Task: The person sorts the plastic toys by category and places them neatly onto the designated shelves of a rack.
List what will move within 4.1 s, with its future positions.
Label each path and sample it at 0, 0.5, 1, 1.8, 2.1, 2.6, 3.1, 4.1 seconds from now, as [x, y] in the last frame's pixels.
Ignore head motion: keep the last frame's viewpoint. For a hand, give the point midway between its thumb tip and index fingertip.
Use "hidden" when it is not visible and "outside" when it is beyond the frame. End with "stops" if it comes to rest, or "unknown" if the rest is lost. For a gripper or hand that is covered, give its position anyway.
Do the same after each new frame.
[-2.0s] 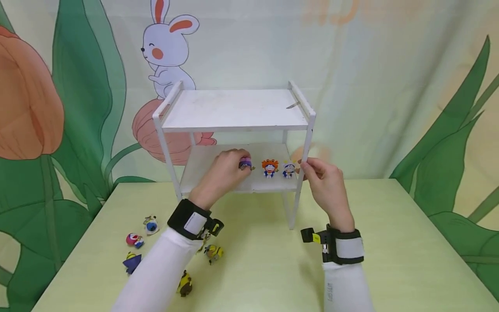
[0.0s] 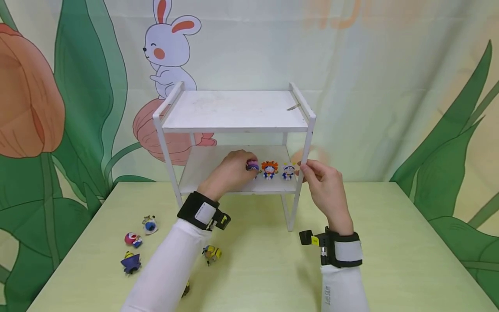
left hand: [251, 166] [252, 157] [249, 161] [229, 191] [224, 194] [198, 195] [138, 194] [138, 230]

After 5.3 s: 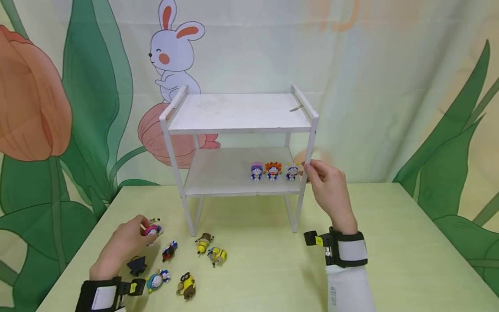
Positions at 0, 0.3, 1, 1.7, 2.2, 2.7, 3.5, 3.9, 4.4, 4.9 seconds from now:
pink-haired figurine: [151, 230] [162, 229] [182, 229] [206, 208] [223, 184] [230, 173] [230, 169] [235, 168] [238, 169] [242, 171]
left hand: [158, 225] [169, 223] [190, 222] [210, 203] [225, 181] [231, 171] [232, 166] [235, 166] [238, 166] [241, 168]

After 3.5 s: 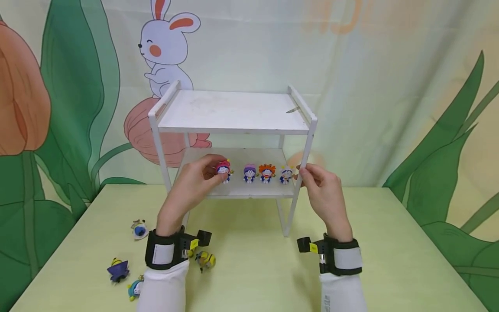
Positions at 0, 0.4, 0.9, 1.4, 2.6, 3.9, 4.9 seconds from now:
pink-haired figurine: [223, 170] [228, 169] [231, 171] [234, 173] stops
left hand: [225, 167] [228, 167] [231, 167] [234, 169] [234, 169] [230, 173] [216, 189]

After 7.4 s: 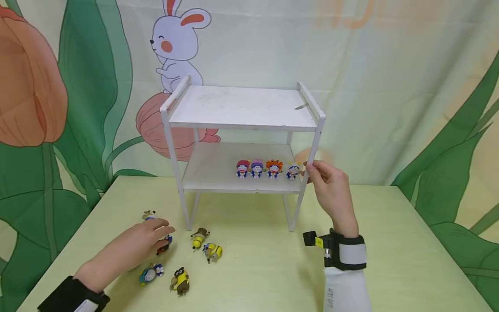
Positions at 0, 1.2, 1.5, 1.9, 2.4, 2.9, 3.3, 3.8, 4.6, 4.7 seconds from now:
black-and-red-haired figurine: [164, 245] [167, 242] [170, 239] [180, 239] [205, 214] [216, 179] [211, 164] [213, 164] [224, 165] [224, 164]
left hand: [174, 229] [170, 237] [173, 234] [187, 229] [207, 209] [218, 177] [216, 164] [219, 161] [227, 162] [226, 162]

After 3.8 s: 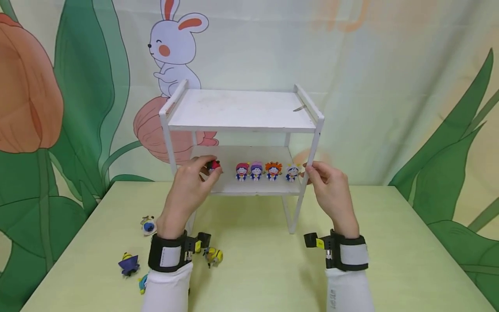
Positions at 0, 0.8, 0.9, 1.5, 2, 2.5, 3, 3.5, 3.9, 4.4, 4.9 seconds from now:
black-and-red-haired figurine: [213, 166] [223, 167] [223, 167] [223, 168] stops
left hand: [218, 164] [226, 165] [225, 165] [227, 166] [227, 166] [227, 164] [227, 164] [226, 162] [227, 167] [235, 183] [213, 201]

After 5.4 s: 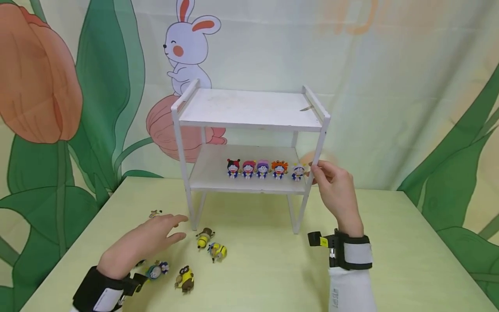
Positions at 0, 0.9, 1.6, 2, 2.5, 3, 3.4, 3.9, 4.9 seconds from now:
teal-haired figurine: [156, 270] [154, 272] [165, 250] [171, 233] [178, 228] [178, 229] [181, 225] [187, 220] [213, 173]
left hand: [190, 220] [171, 252] [173, 239] [179, 228] [186, 223] [186, 222] [190, 220] [197, 213] [218, 169]

